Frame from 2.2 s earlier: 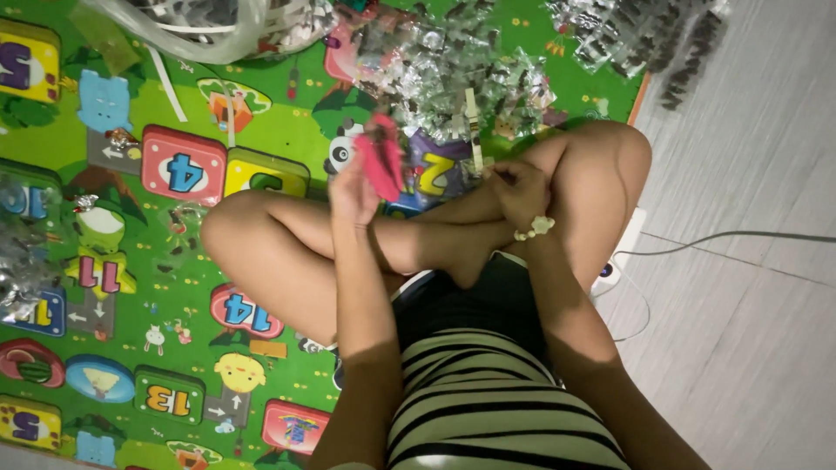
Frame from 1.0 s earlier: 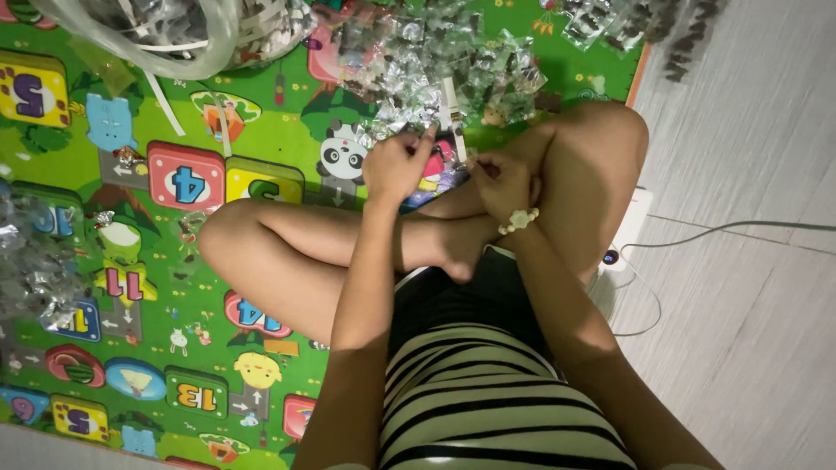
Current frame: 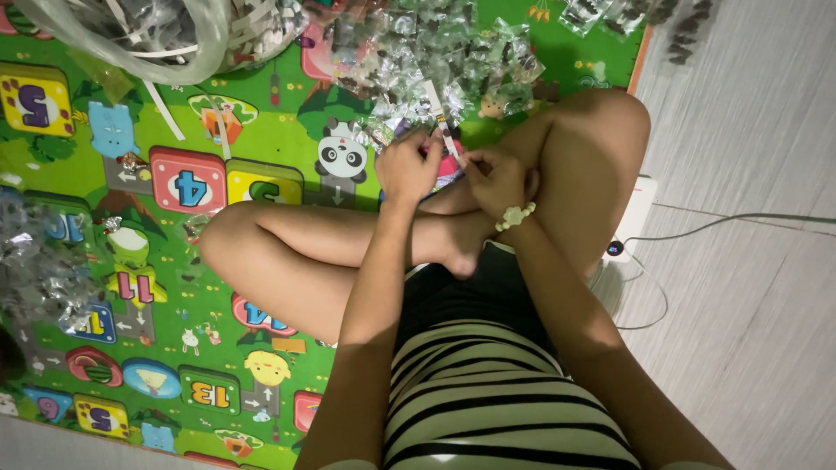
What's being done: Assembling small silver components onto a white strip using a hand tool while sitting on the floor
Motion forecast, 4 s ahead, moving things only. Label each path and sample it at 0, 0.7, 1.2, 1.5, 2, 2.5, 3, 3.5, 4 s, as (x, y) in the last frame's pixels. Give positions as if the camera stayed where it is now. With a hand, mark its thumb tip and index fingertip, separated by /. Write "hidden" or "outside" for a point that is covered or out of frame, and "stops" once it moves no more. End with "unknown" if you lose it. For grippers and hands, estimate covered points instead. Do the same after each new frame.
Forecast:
pink stapler: (443, 157) (478, 147) (487, 138) (491, 136) (479, 132) (455, 140) (410, 156) (378, 194) (353, 207)
white cardboard strip: (441, 121) (440, 127) (439, 129) (437, 129) (435, 132) (429, 132) (439, 121) (483, 99) (482, 113)
left hand: (439, 133)/(429, 154) (440, 135)/(427, 157) (440, 136)/(428, 157) (440, 136)/(428, 156) (431, 135)/(424, 155) (423, 135)/(421, 153) (421, 135)/(423, 144) (425, 185)/(415, 163) (379, 139)/(358, 133)
right hand: (462, 163)/(463, 159) (463, 164)/(463, 161) (463, 162)/(462, 160) (462, 161)/(462, 159) (458, 163)/(457, 160) (456, 168)/(453, 139) (449, 165)/(448, 146) (466, 144)/(470, 141) (464, 153)/(470, 155)

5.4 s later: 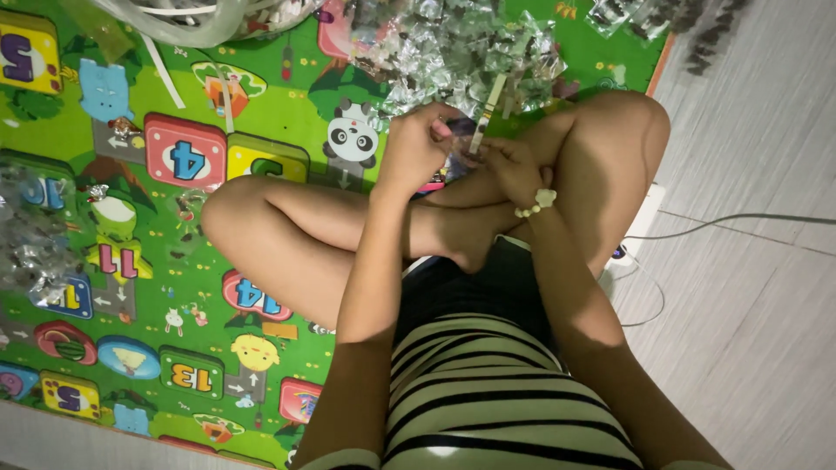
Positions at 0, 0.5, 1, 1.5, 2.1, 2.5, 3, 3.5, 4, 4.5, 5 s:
pink stapler: (428, 184) (428, 184) (428, 184) (428, 184) (428, 184) (428, 184) (428, 184) (428, 184) (430, 142) (461, 132) (493, 128)
white cardboard strip: (487, 112) (497, 104) (493, 105) (492, 105) (489, 108) (481, 105) (473, 102) (477, 102) (479, 100) (470, 105) (466, 108)
small clear plastic packet: (458, 141) (471, 140) (478, 147) (482, 152) (481, 154) (482, 153) (476, 149) (476, 152) (477, 150) (473, 153) (469, 156)
left hand: (455, 140)/(460, 116) (472, 125)/(470, 111) (476, 134)/(470, 131) (477, 137)/(473, 137) (478, 137)/(471, 135) (485, 133)/(481, 129) (479, 130)/(477, 126) (469, 131)/(471, 122) (434, 161)/(419, 138) (442, 112)/(444, 144) (465, 109)/(459, 131)
right hand: (474, 146)/(466, 141) (481, 151)/(472, 141) (487, 134)/(482, 148) (479, 147)/(481, 144) (479, 150)/(482, 141) (476, 143)/(478, 138) (481, 141)/(483, 143) (484, 140)/(488, 138) (486, 139)/(489, 140) (479, 142)/(483, 144) (477, 146)/(478, 144)

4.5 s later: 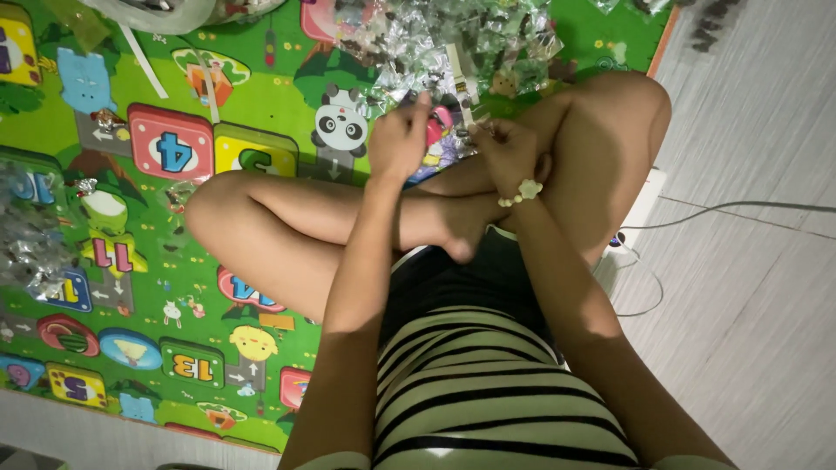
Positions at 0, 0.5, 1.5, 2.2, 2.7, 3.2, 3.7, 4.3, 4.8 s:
pink stapler: (434, 128) (457, 126) (470, 116) (412, 161) (393, 163) stops
small clear plastic packet: hidden hidden hidden hidden hidden hidden hidden (370, 112) (457, 128)
left hand: (429, 97)/(434, 132) (453, 94)/(449, 117) (444, 92)/(439, 114) (440, 137)/(430, 128) (463, 118)/(457, 121) (463, 119)/(459, 115) (385, 102)/(385, 82) (385, 115)/(366, 101) (448, 122)/(444, 95)
right hand: (471, 128)/(476, 130) (469, 132)/(471, 130) (457, 141)/(462, 125) (474, 130)/(478, 117) (461, 138)/(464, 128) (466, 125)/(468, 131) (473, 126)/(474, 121) (470, 119)/(475, 113) (481, 114)/(476, 115)

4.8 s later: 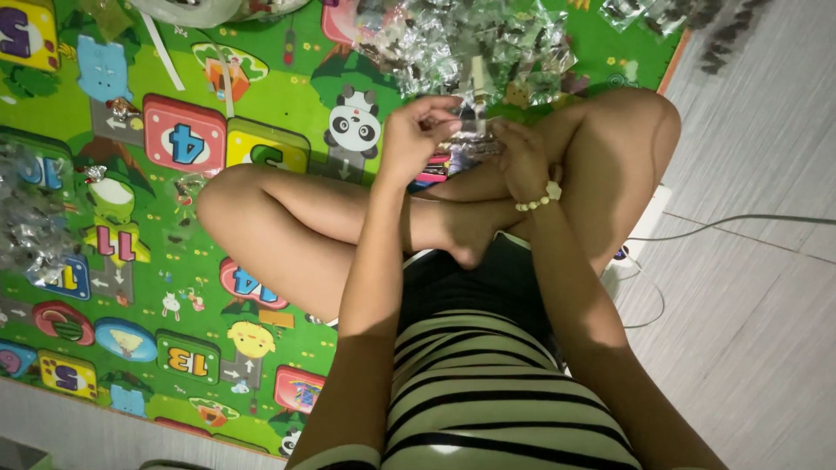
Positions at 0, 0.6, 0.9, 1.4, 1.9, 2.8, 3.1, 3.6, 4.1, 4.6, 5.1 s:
pink stapler: (428, 170) (428, 170) (428, 170) (428, 170) (428, 170) (428, 170) (435, 154) (459, 117) (500, 116) stops
white cardboard strip: (478, 93) (479, 93) (478, 94) (476, 95) (477, 97) (482, 97) (477, 98) (476, 100) (470, 99) (465, 103) (461, 102)
small clear plastic packet: (470, 133) (475, 136) (475, 137) (477, 137) (478, 138) (479, 138) (477, 138) (477, 139) (474, 143) (472, 149) (470, 150)
left hand: (463, 126)/(461, 100) (480, 117)/(471, 100) (484, 114)/(483, 113) (484, 112)/(479, 110) (483, 111)/(480, 112) (460, 137)/(463, 113) (429, 175)/(431, 137) (431, 88)/(449, 115) (478, 94)/(461, 134) (474, 93)/(456, 131) (471, 93)/(454, 127)
right hand: (494, 121)/(489, 121) (483, 128)/(482, 125) (482, 126)/(484, 121) (479, 125)/(483, 126) (482, 127)/(486, 127) (485, 128)/(487, 130) (485, 129)/(488, 132) (483, 129)/(485, 134) (477, 133)/(478, 130) (476, 137)/(477, 133) (475, 140)/(477, 134)

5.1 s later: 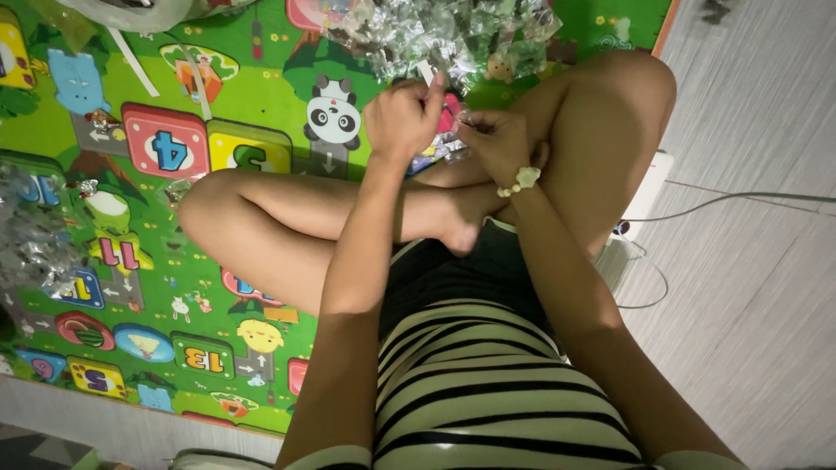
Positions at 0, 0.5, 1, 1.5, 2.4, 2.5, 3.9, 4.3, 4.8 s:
pink stapler: (444, 112) (421, 117) (410, 147) (388, 155) stops
white cardboard strip: (435, 86) (458, 80) (468, 90) (497, 67) (469, 80) (467, 81) stops
small clear plastic packet: (449, 137) (457, 124) (468, 130) (477, 111) hidden hidden hidden hidden hidden
small clear plastic packet: hidden hidden hidden (416, 90) (457, 120) (459, 121) (468, 121) stops
left hand: (441, 78)/(429, 114) (410, 89)/(410, 110) (425, 135)/(406, 130) (433, 98)/(416, 98) (461, 106)/(454, 104) (461, 107)/(454, 104) (463, 94)/(466, 99) stops
right hand: (453, 126)/(455, 119) (460, 115)/(464, 102) (466, 110)/(473, 114) (490, 89)/(487, 94) (462, 100)/(467, 102) (460, 105)/(464, 104) (468, 106)/(467, 104) (467, 107)/(467, 106) (467, 107)/(471, 117)

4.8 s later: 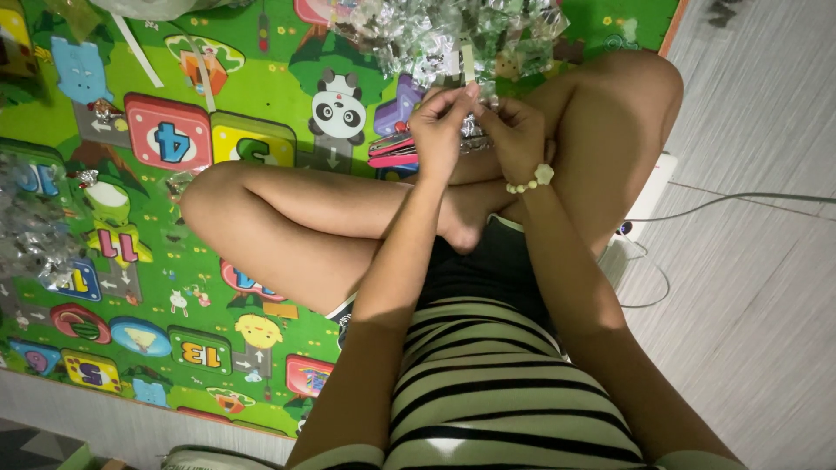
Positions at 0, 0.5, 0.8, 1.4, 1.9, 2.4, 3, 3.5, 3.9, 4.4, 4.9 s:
pink stapler: (396, 151) (396, 151) (396, 151) (396, 151) (414, 148) (407, 124) (429, 152) (450, 109) (455, 107) (466, 105) (467, 103)
white cardboard strip: (470, 76) (470, 77) (467, 75) (467, 75) (470, 81) (468, 78) (468, 78) (466, 82) (463, 81) (459, 84) (456, 86)
left hand: (474, 88)/(479, 100) (476, 89)/(477, 98) (474, 85)/(475, 89) (475, 87)/(475, 87) (414, 164)/(410, 127) (393, 115)/(406, 86) (408, 111)/(439, 133) (437, 66)/(446, 92) (442, 68)/(446, 95) (451, 67)/(450, 93) (448, 63)/(444, 97)

